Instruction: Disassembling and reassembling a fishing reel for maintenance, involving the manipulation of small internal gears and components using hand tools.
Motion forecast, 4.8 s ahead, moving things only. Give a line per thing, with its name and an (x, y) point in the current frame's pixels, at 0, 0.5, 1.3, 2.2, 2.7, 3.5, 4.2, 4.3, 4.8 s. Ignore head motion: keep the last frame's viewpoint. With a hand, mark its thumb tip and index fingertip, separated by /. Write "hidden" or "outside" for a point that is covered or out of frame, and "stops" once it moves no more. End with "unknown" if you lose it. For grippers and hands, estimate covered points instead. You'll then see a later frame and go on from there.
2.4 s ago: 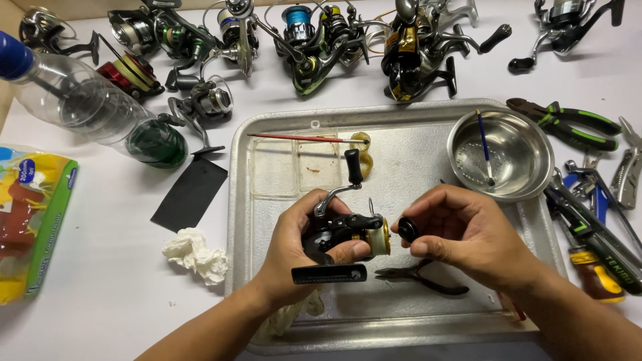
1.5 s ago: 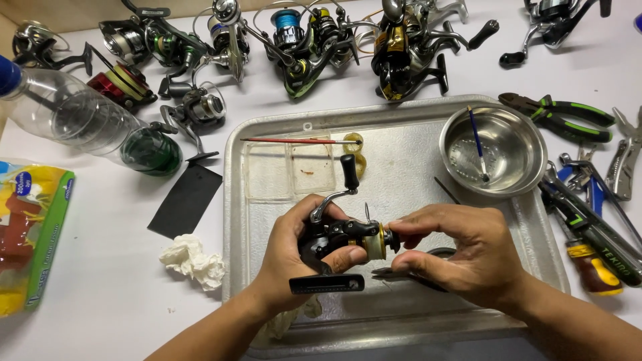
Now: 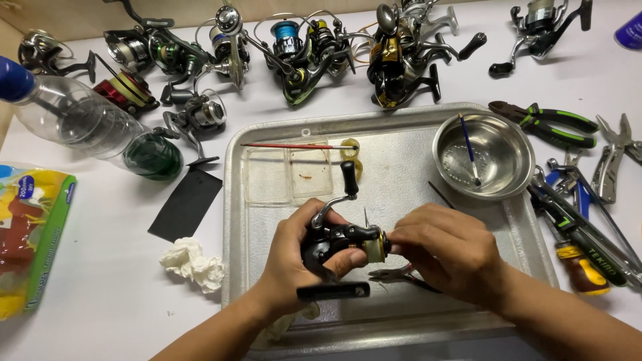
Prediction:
left hand: (362, 254)/(342, 233) (360, 248)/(338, 228) (361, 247)/(338, 227) (360, 240)/(339, 226) (365, 257)/(344, 231) (363, 250)/(341, 230) (362, 246)/(340, 223) (362, 247)/(340, 225) (374, 269)/(361, 229)
right hand: (394, 250)/(392, 240) (391, 246)/(390, 232) (397, 246)/(390, 228) (396, 246)/(390, 230) (402, 257)/(396, 242) (396, 250)/(393, 234) (395, 241)/(390, 228) (395, 245)/(390, 230) (397, 236)/(402, 251)

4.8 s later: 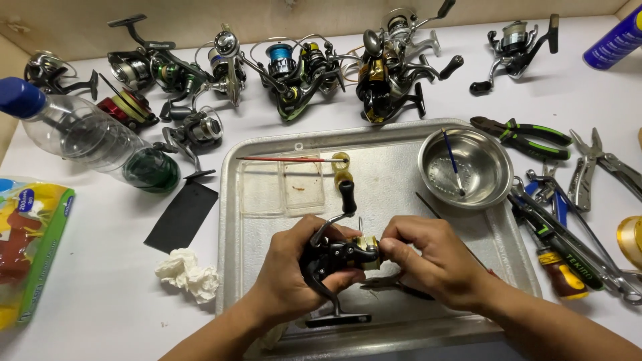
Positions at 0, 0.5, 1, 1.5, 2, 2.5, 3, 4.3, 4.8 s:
black and gold fishing reel: (337, 257) (333, 246) (337, 253) (335, 249) (332, 245) (335, 250) (331, 245) (333, 250) (331, 243)
black drag knob: (381, 252) (374, 247) (379, 250) (377, 248) (372, 244) (378, 250) (373, 246) (377, 252) (371, 243)
left hand: (361, 274)/(349, 236) (351, 258)/(332, 234) (361, 272)/(347, 235) (356, 266)/(336, 236) (352, 260)/(333, 232) (353, 261)/(337, 235) (350, 256)/(331, 234) (353, 264)/(333, 236) (352, 254)/(330, 231)
right hand: (383, 243)/(389, 258) (381, 248)/(381, 236) (381, 243)/(393, 265) (385, 252)/(385, 239) (385, 245)/(388, 246) (385, 254)/(387, 241) stops

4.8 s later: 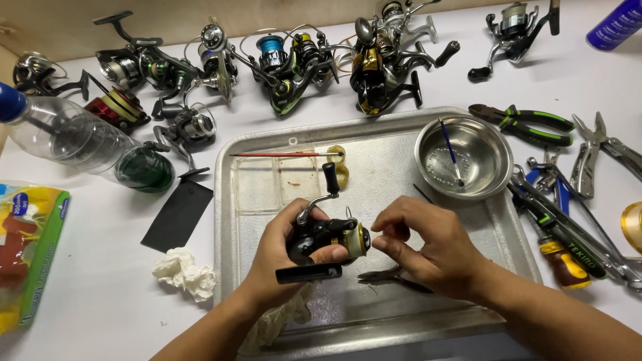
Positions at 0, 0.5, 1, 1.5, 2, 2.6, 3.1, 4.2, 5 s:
black and gold fishing reel: (325, 240) (331, 248) (325, 242) (329, 246) (328, 248) (329, 245) (330, 252) (314, 223) (485, 122)
black drag knob: (365, 239) (375, 243) (365, 242) (373, 242) (369, 250) (371, 239) (371, 258) hidden hidden
left hand: (346, 251)/(324, 228) (357, 271)/(332, 232) (348, 258)/(323, 230) (353, 266)/(335, 231) (348, 261)/(327, 236) (356, 264)/(329, 232) (353, 277)/(329, 239) (334, 244)/(309, 210) (332, 246)/(325, 213)
right hand: (376, 241)/(378, 237) (376, 231)/(383, 250) (374, 246)/(371, 231) (374, 235)/(384, 248) (377, 254)/(375, 239) (377, 239)/(379, 236) (379, 259)/(377, 247) (381, 271)/(350, 245) (548, 165)/(526, 172)

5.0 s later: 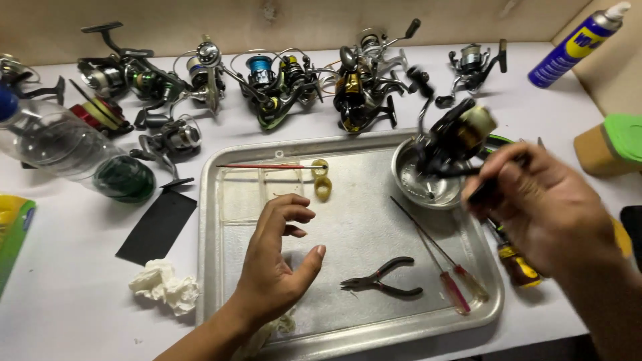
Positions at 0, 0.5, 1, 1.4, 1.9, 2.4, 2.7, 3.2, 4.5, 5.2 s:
black and gold fishing reel: (453, 138) (397, 248) (395, 220) (389, 227) (571, 98) (531, 83) (513, 81) (507, 83) stops
silver fishing reel: (373, 52) (373, 52) (373, 52) (373, 52) (373, 52) (373, 52) (373, 52) (373, 52) (474, 19) (371, 276)
left hand: (321, 250)/(314, 219) (329, 255)/(323, 223) (356, 292)/(354, 269) (352, 296)/(342, 255) (338, 271)/(328, 244) (335, 268)/(328, 244) (336, 265)/(328, 242) (336, 264)/(328, 242) (337, 264)/(342, 242) (331, 283)/(332, 230)
right hand: (503, 175)/(486, 181) (448, 268)/(444, 286) (436, 252)/(425, 261) (433, 260)/(424, 274) (601, 101)/(607, 106) (538, 80)/(539, 86) (524, 74)/(530, 82) (533, 50)/(553, 46) outside (348, 178)/(331, 189)

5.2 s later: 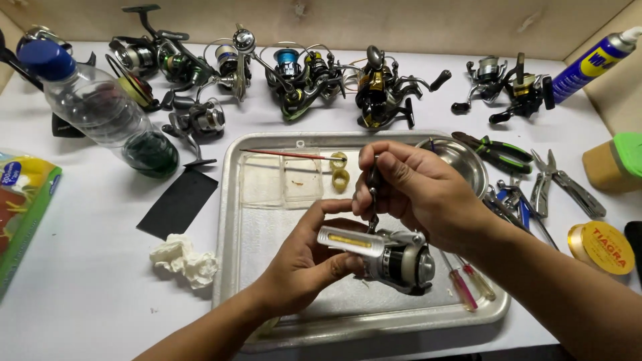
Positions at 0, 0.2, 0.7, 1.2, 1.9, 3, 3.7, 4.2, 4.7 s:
silver fishing reel: (393, 258) (389, 255) (344, 208) (373, 224) (404, 188) (378, 202) (370, 215) (363, 214) (348, 232)
left hand: (358, 259)/(358, 212) (360, 259)/(357, 235) (347, 237)/(343, 226) (359, 245)/(354, 233) (371, 261)/(365, 254) (367, 253)/(351, 222) (334, 210)/(325, 215) (335, 219)/(339, 196) (360, 253)/(350, 209)
right hand: (383, 160)/(364, 171) (375, 161)/(351, 164) (399, 249)/(359, 226) (410, 233)/(412, 262) (465, 195)/(460, 232) (425, 216)/(423, 242) (388, 285)/(389, 289) (372, 285)/(376, 280) (354, 304)/(351, 290)

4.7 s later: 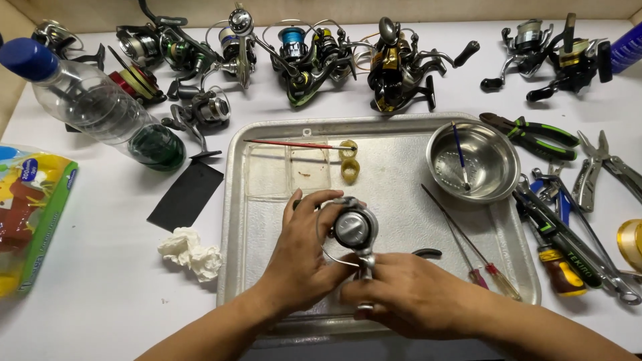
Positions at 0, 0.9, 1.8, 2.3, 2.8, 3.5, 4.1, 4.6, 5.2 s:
silver fishing reel: (354, 231) (311, 203) (369, 277) (377, 226) (346, 235) (354, 236) (345, 232) (349, 241) (347, 243)
small black-handled pliers: (423, 254) (418, 281) stops
left hand: (365, 256)/(355, 207) (292, 218)/(340, 180) (361, 244)/(352, 284) (326, 206)/(348, 220) (360, 258)/(357, 222) (366, 252)/(355, 229) (358, 240)/(353, 220) (367, 258)/(358, 228) (368, 257)/(352, 228)
right hand: (356, 310)/(353, 295) (429, 285)/(421, 284) (390, 267)/(365, 230) (402, 249)/(407, 202) (389, 239)/(388, 221) (382, 232)/(389, 248) (381, 238)/(383, 236) (384, 245)/(384, 238) (384, 251)/(381, 235)

